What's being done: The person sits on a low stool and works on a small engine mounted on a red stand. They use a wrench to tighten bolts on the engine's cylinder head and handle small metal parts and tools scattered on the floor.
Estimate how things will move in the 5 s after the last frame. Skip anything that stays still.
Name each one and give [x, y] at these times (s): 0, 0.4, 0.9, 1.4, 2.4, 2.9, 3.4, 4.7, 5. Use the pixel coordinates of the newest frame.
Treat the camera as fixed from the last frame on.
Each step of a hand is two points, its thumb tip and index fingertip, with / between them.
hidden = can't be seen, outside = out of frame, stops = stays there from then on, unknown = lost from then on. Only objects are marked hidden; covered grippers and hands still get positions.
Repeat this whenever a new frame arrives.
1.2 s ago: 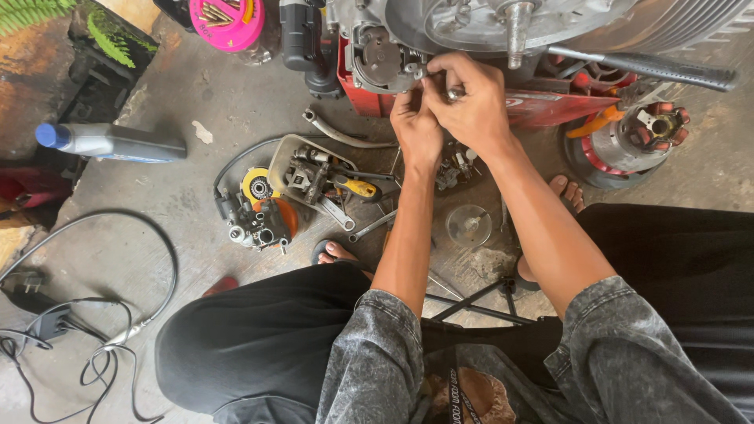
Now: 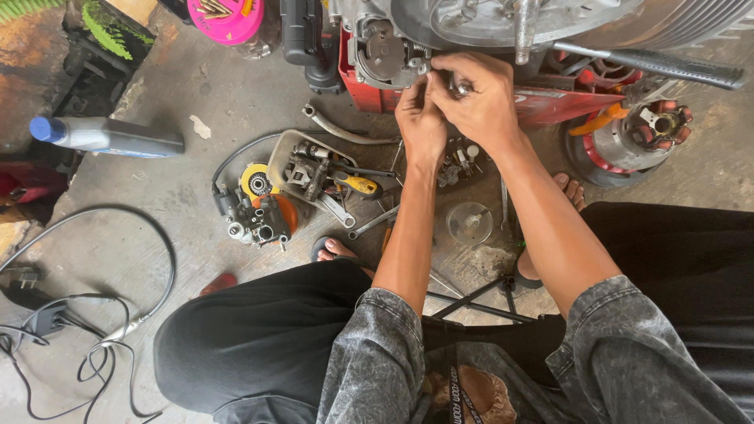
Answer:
small silver combination wrench: [459, 87] [461, 86] [459, 84] [462, 84] [479, 84] [465, 70] [467, 48] [457, 101] [463, 88]
right hand: [434, 72]/[432, 65] [435, 71]/[432, 66] [437, 73]/[437, 61] [437, 71]/[435, 67] [494, 77]/[469, 76] [468, 63]/[460, 60] [466, 39]/[452, 50] [449, 107]/[449, 86] [461, 85]/[451, 74]

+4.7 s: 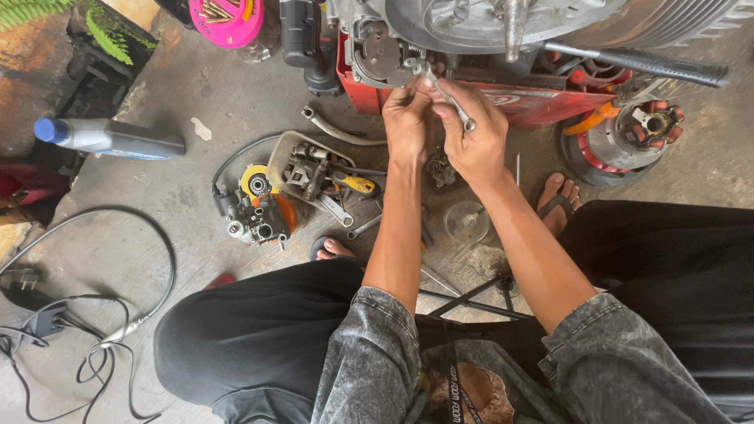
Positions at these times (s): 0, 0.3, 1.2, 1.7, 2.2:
small silver combination wrench: [449, 100] [455, 87] [474, 80] [445, 105] [436, 109]
right hand: [441, 105]/[441, 85] [452, 84]/[443, 74] [479, 74]/[461, 72] [448, 106]/[441, 86] [433, 113]/[432, 84]

